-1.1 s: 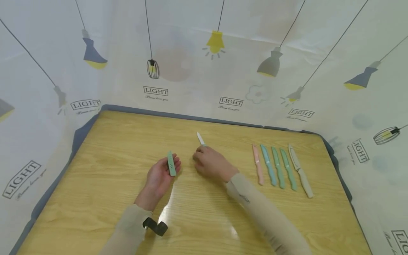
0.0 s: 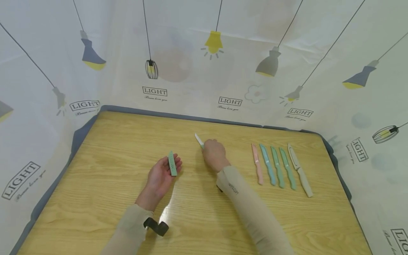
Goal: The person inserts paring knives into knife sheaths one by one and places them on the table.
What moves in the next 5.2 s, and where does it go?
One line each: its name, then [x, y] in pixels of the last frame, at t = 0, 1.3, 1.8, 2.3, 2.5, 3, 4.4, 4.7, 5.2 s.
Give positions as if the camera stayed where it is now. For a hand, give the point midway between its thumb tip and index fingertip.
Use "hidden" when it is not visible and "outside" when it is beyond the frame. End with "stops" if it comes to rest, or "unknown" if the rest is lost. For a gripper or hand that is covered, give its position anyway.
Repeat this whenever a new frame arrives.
green-handled paring knife with white blade: [203, 147] [216, 149] [223, 153] [229, 158] [229, 160] [226, 166] [219, 175] stops
green knife sheath: [172, 164] [182, 164] [185, 164] [188, 162] [190, 160] [192, 159] [194, 154] [196, 153] [198, 155]
left hand: [174, 155] [184, 156] [187, 155] [191, 153] [193, 152] [194, 150] [196, 145] [197, 145] [201, 146]
right hand: [206, 149] [218, 151] [224, 155] [229, 159] [230, 161] [227, 167] [219, 176] stops

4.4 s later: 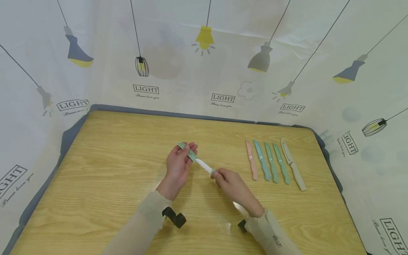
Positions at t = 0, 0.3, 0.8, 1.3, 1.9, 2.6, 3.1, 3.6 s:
green-handled paring knife with white blade: [213, 172] [212, 172] [211, 171] [210, 170] [210, 169] [210, 169] [212, 173] [229, 164]
green knife sheath: [188, 152] [189, 151] [192, 152] [196, 154] [199, 155] [202, 158] [203, 159] [224, 151]
left hand: [189, 142] [191, 143] [194, 144] [198, 145] [202, 147] [205, 150] [205, 151] [200, 149]
right hand: [213, 174] [212, 174] [210, 173] [210, 171] [209, 169] [209, 171] [212, 174] [228, 168]

